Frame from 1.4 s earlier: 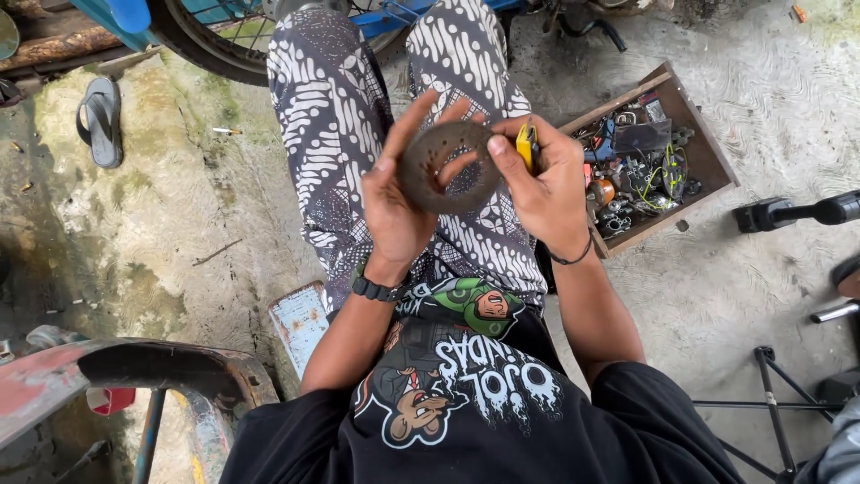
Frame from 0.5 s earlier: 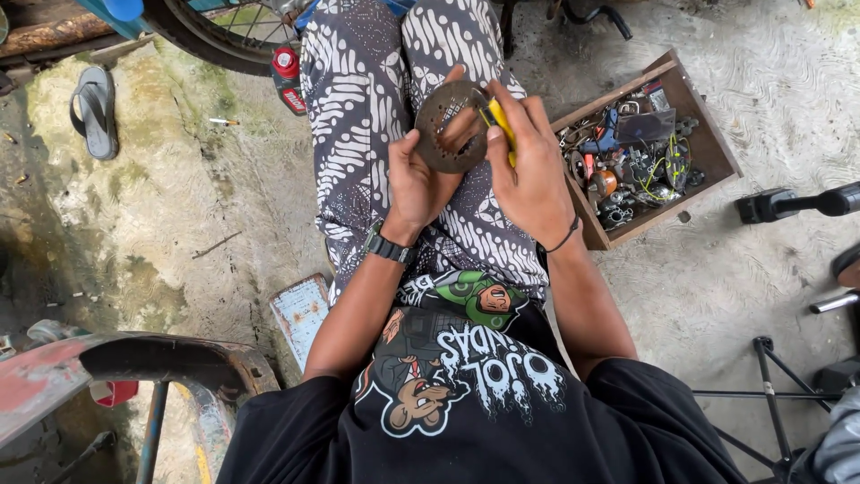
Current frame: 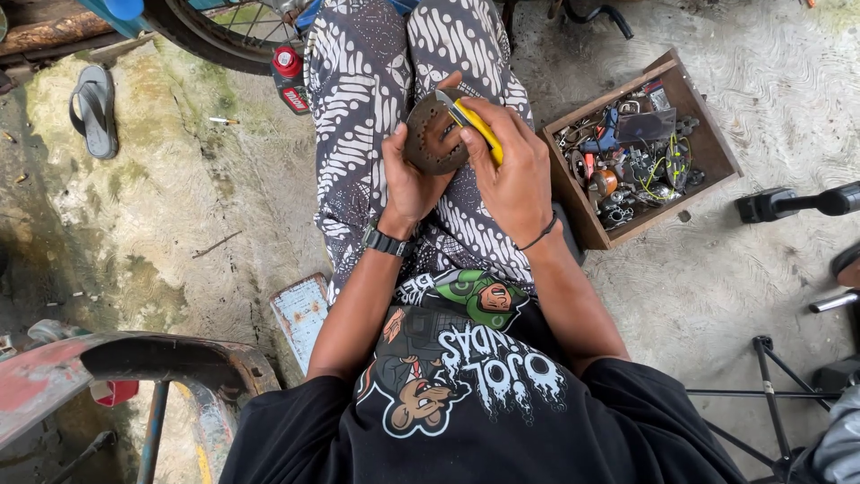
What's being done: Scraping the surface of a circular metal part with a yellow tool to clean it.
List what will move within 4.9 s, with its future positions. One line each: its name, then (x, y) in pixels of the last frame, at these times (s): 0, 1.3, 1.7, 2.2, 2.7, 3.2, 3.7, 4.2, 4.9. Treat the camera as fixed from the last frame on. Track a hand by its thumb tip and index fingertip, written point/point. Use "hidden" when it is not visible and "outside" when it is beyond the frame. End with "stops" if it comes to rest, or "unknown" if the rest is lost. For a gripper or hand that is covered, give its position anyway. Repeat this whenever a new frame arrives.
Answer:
round rusty metal clutch plate: (441, 132) (441, 135) (445, 146) (445, 150) stops
yellow and grey utility knife: (481, 132) (477, 159) (487, 175) (482, 175) (490, 178) (496, 172) stops
left hand: (402, 122)/(456, 85) (404, 121)/(460, 95) (406, 133)/(469, 104) (408, 138)/(471, 97) stops
right hand: (466, 129)/(464, 102) (448, 140)/(449, 121) (457, 147)/(463, 127) (459, 155)/(459, 139) (457, 161)/(457, 140) (463, 155)/(462, 135) (458, 161)/(458, 141) (465, 154)/(462, 140) (465, 157)/(463, 140)

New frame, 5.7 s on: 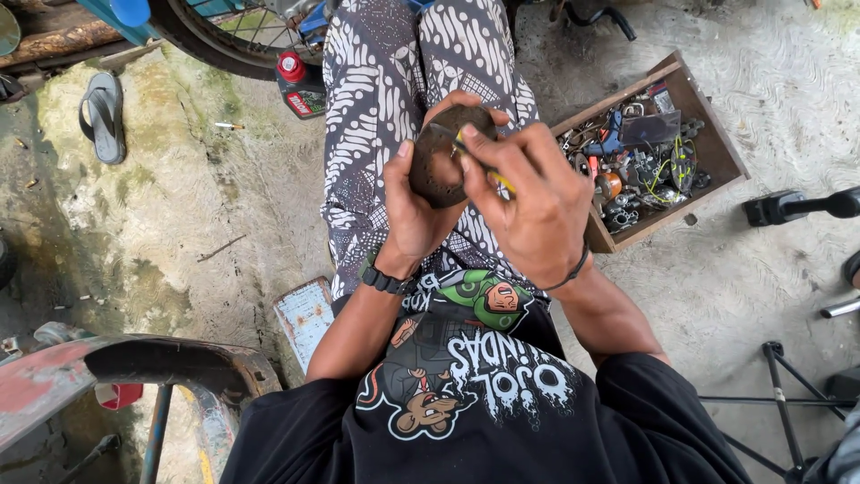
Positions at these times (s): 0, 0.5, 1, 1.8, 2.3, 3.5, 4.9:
yellow and grey utility knife: (497, 175) (496, 173) (491, 180) (491, 175) (491, 174) (481, 183) (483, 171)
right hand: (464, 159)/(461, 138) (456, 162)/(465, 138) (461, 161)/(462, 140) (459, 159)/(462, 138) (457, 161)/(466, 145) (454, 168)/(457, 153) (457, 168)/(466, 158)

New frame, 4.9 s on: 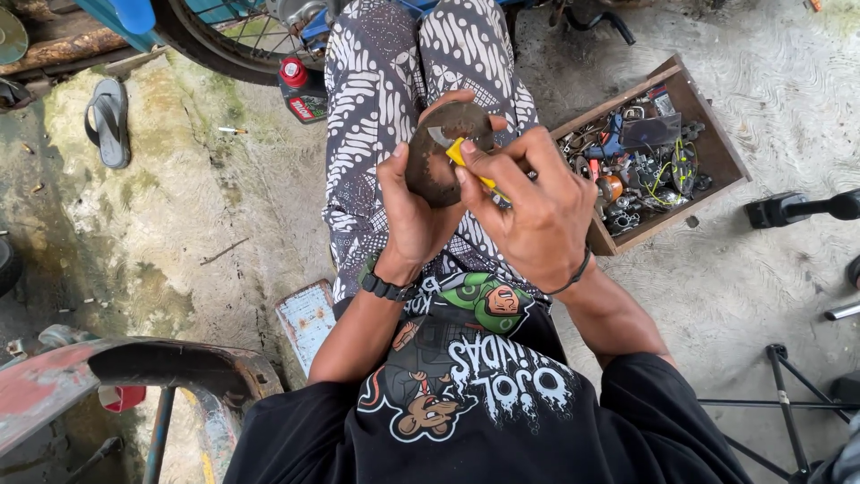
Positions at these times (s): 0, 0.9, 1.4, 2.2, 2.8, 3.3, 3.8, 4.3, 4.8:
round rusty metal clutch plate: (449, 153) (449, 156) (450, 154) (444, 151) (441, 154) (402, 143) (387, 146) (389, 146) (376, 141)
yellow and grey utility knife: (484, 175) (482, 172) (481, 175) (470, 187) (448, 166) (402, 168) (395, 170) (397, 169) (387, 168)
left hand: (405, 145)/(469, 102) (407, 144)/(474, 105) (406, 145)/(469, 102) (400, 144)/(466, 101) (439, 144)/(448, 102) (379, 137)/(384, 101) (370, 135)/(371, 100) (372, 134)/(375, 96) (358, 133)/(359, 92)
right hand: (458, 172)/(467, 162) (454, 171)/(468, 163) (455, 170)/(463, 156) (448, 180)/(454, 163) (476, 179)/(459, 128) (539, 136)/(540, 140) (531, 116)/(532, 105) (532, 111)/(537, 76) (539, 190)/(541, 212)

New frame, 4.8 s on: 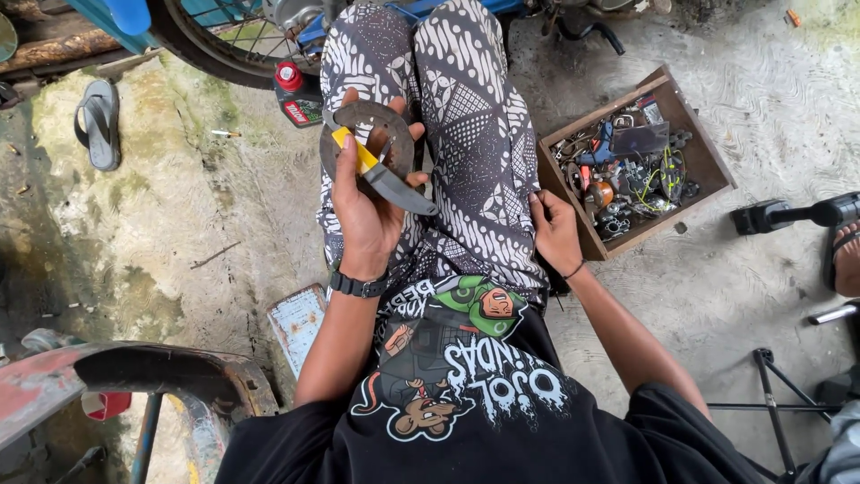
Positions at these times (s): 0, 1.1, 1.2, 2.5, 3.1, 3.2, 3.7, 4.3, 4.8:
round rusty metal clutch plate: (367, 145) (382, 150) (378, 152) (428, 167) (424, 162) (424, 160) (431, 149) (434, 153) (434, 158)
yellow and grey utility knife: (378, 172) (388, 178) (385, 180) (425, 210) (426, 205) (430, 201) (450, 188) (460, 186) (460, 190)
left hand: (349, 137)/(351, 97) (362, 144)/(365, 101) (361, 144)/(364, 101) (430, 165)/(444, 123) (424, 165)/(428, 107) (425, 163)/(426, 107) (438, 151)/(418, 91) (379, 150)/(441, 93) (381, 159)/(443, 97)
right hand: (528, 195)/(530, 217) (525, 142)/(519, 132) (525, 148)/(520, 136) (528, 159)/(521, 153) (527, 179)/(527, 192) (532, 194)/(536, 209) (448, 228)/(457, 171) (455, 205)/(452, 161) (462, 204)/(462, 162)

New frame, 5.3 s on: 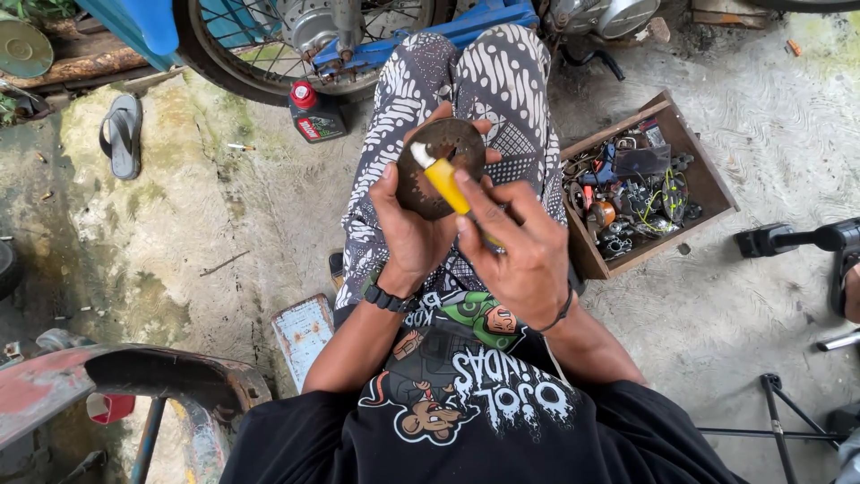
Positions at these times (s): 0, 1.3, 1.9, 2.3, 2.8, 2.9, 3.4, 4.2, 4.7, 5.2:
round rusty metal clutch plate: (441, 168) (436, 162) (432, 162) (421, 160) (421, 164) (425, 168) (430, 167) stops
yellow and grey utility knife: (461, 204) (454, 213) (456, 201) (433, 223) (436, 224) (458, 198) (457, 198) (452, 211) (453, 214) (459, 209)
left hand: (392, 165)/(449, 111) (387, 160)/(444, 103) (380, 160)/(439, 101) (368, 160)/(424, 101) (369, 164)/(426, 104) (372, 169)/(429, 107) (379, 166)/(437, 105) stops
right hand: (461, 217)/(465, 176) (456, 222)/(457, 181) (454, 218)/(455, 178) (436, 231)/(435, 189) (438, 230)/(436, 190) (446, 223)/(447, 181) (457, 216)/(454, 176) (454, 222)/(454, 182) stops

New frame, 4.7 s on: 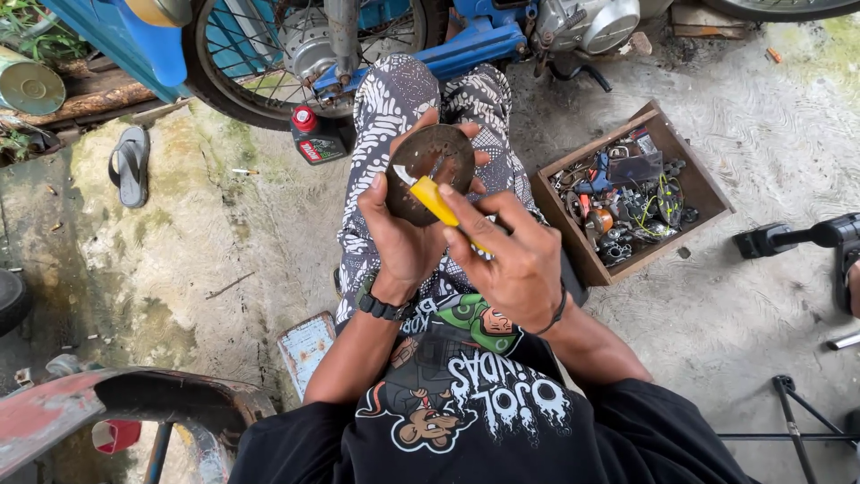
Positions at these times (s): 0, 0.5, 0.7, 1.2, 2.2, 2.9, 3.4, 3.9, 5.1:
round rusty metal clutch plate: (430, 173) (430, 176) (432, 175) (434, 174) (431, 176) (429, 173) (429, 174) (423, 179) (424, 227)
yellow and grey utility knife: (450, 218) (456, 213) (450, 223) (458, 214) (464, 205) (467, 197) (457, 208) (449, 214) (463, 254)
left hand: (383, 175)/(436, 119) (382, 179)/(432, 120) (385, 177)/(435, 118) (386, 177)/(435, 118) (382, 177)/(434, 119) (380, 175)/(432, 116) (378, 176)/(431, 116) (374, 178)/(426, 117) (368, 238)/(425, 164)
right hand: (453, 227)/(452, 188) (454, 226)/(453, 187) (452, 230)/(449, 192) (455, 230)/(455, 189) (456, 226)/(458, 183) (459, 218)/(460, 178) (453, 222)/(454, 180) (447, 224)/(445, 184) (456, 276)/(456, 233)

